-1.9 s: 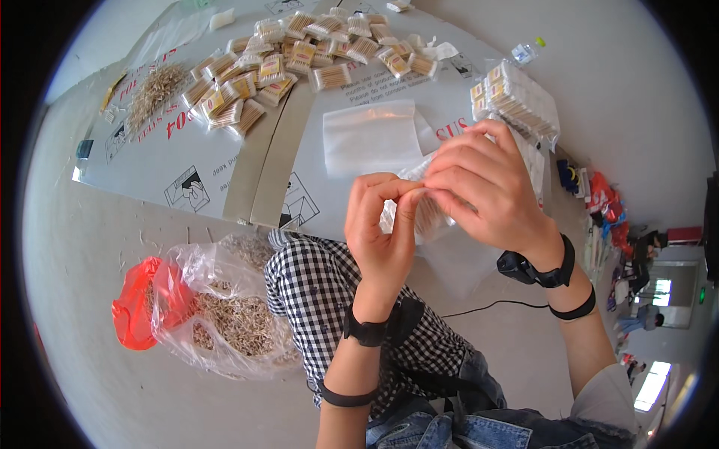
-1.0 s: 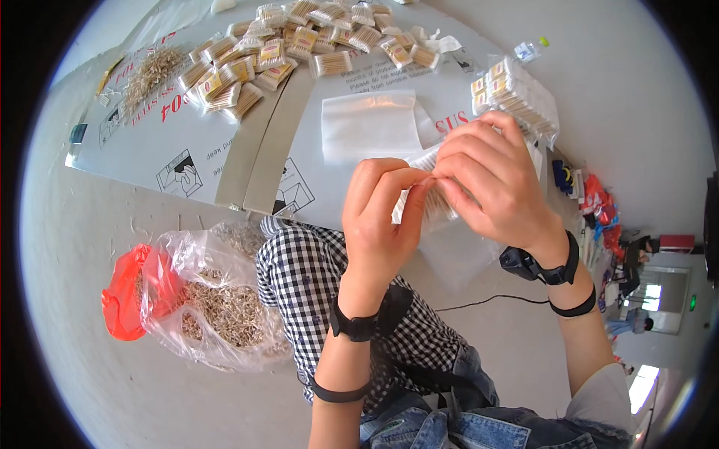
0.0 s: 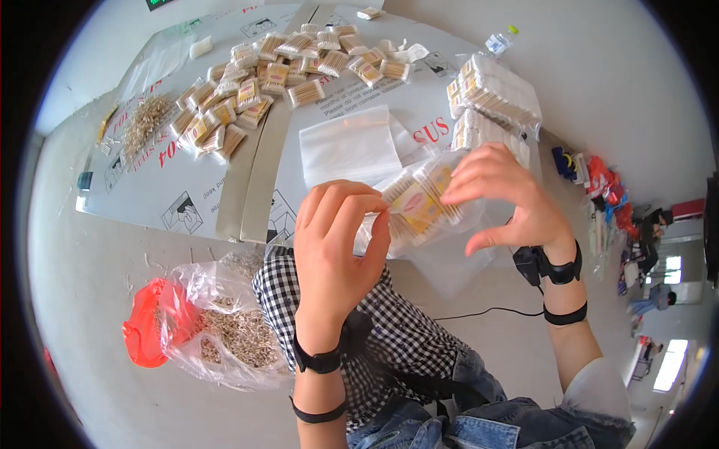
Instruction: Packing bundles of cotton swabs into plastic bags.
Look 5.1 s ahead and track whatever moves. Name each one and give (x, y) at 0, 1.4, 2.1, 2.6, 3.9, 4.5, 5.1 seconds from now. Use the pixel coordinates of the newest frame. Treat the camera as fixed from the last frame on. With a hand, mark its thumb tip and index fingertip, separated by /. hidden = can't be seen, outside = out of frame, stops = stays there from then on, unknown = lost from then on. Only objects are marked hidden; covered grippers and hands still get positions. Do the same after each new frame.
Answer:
clear plastic bag of cotton swab packs: (418, 207) (424, 197) (412, 195) (415, 201) (399, 212) (424, 213) (426, 211)
left hand: (376, 215)/(377, 206) (413, 232)/(418, 213) (403, 225)/(407, 210) (406, 234)/(424, 198) (395, 244)/(413, 217) (406, 211)/(412, 190) (410, 217)/(413, 200)
right hand: (464, 239)/(454, 202) (444, 212)/(436, 201) (438, 212)/(442, 211) (447, 212)/(446, 207) (439, 191)/(442, 190) (447, 194)/(445, 187) (455, 199)/(461, 195)

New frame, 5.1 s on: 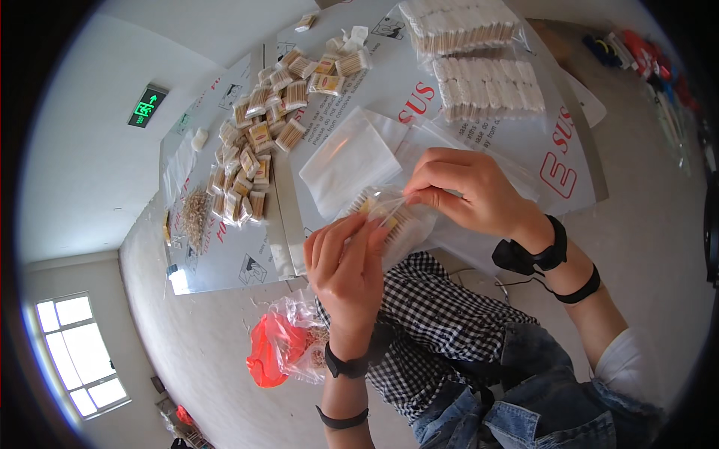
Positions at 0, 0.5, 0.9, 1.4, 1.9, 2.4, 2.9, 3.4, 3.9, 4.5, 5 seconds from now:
clear plastic bag of cotton swab packs: (386, 227) (400, 222) (400, 224) (404, 224) (406, 224) (404, 225) (390, 230) (396, 225) (390, 224) (396, 220) (403, 217)
left hand: (379, 235)/(372, 222) (407, 213)/(400, 210) (403, 202)/(394, 197) (411, 207)/(409, 202) (411, 207)/(408, 202) (409, 220)/(406, 209) (396, 254)/(377, 231) (383, 239)/(384, 219) (382, 237)/(381, 223) (407, 224)/(400, 221) (408, 216)/(401, 201)
right hand: (414, 201)/(418, 194) (421, 199)/(427, 189) (426, 195)/(432, 189) (431, 199)/(431, 193) (432, 201)/(435, 194) (428, 208)/(433, 199) (436, 201)/(438, 193) (439, 199)/(438, 191) (427, 213)/(422, 200) (433, 202)/(433, 198) (431, 205)/(433, 197)

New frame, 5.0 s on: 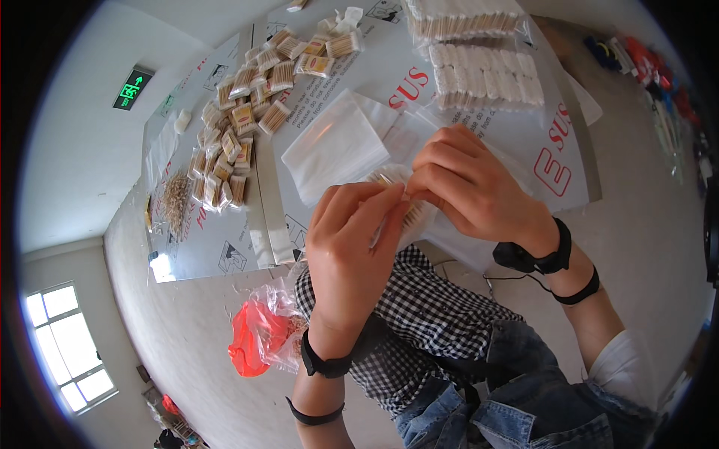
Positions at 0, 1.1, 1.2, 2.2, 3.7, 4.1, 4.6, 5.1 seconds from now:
clear plastic bag of cotton swab packs: (390, 209) (392, 213) (393, 212) (379, 221) (391, 206) (391, 206) (390, 203) (392, 209)
left hand: (396, 208)/(389, 191) (401, 216)/(397, 210) (400, 217)/(399, 209) (350, 229)/(349, 200) (393, 217)/(387, 200) (390, 214)/(385, 208) stops
right hand: (421, 197)/(424, 188) (427, 201)/(437, 196) (428, 202)/(438, 197) (402, 220)/(405, 210) (418, 198)/(418, 195) (417, 201)/(415, 195) (422, 196)/(420, 186) (426, 197)/(425, 186)

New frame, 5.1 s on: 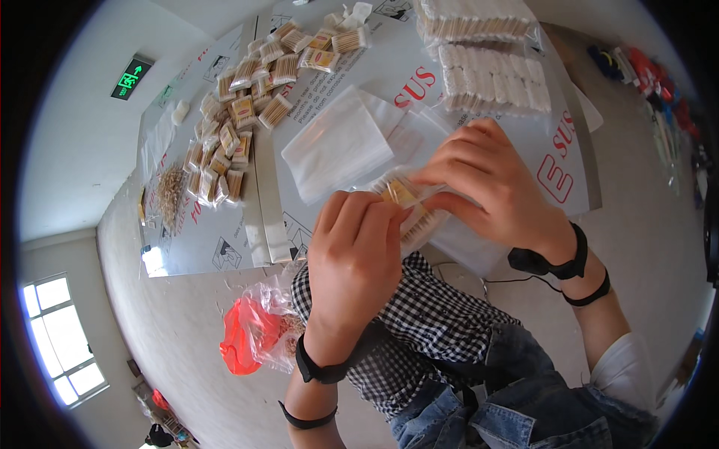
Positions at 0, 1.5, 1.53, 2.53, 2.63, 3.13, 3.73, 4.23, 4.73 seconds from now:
clear plastic bag of cotton swab packs: (402, 210) (394, 224) (394, 223) (391, 219) (392, 218) (395, 212) (395, 221) stops
left hand: (396, 214)/(397, 209) (383, 249)/(379, 233) (378, 252)/(371, 234) (384, 233)/(378, 221) (382, 231)/(379, 222) (393, 233)/(391, 220) (377, 234)/(378, 230) (341, 254)/(338, 251) (354, 247)/(349, 243)
right hand: (438, 200)/(438, 188) (424, 223)/(423, 220) (426, 221)/(424, 220) (433, 207)/(429, 205) (430, 210)/(426, 205) (422, 217)/(424, 209) (422, 217)/(425, 213) (420, 220)/(423, 216) (424, 213)/(423, 211)

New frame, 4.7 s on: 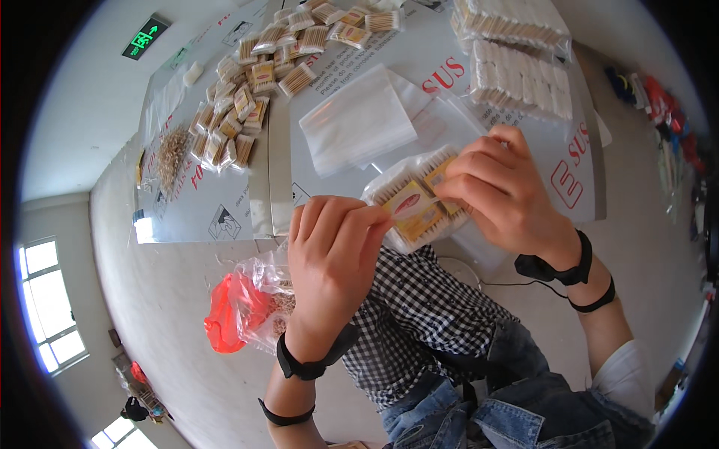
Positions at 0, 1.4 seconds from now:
left hand: (378, 221)/(376, 215) (421, 207)/(422, 200)

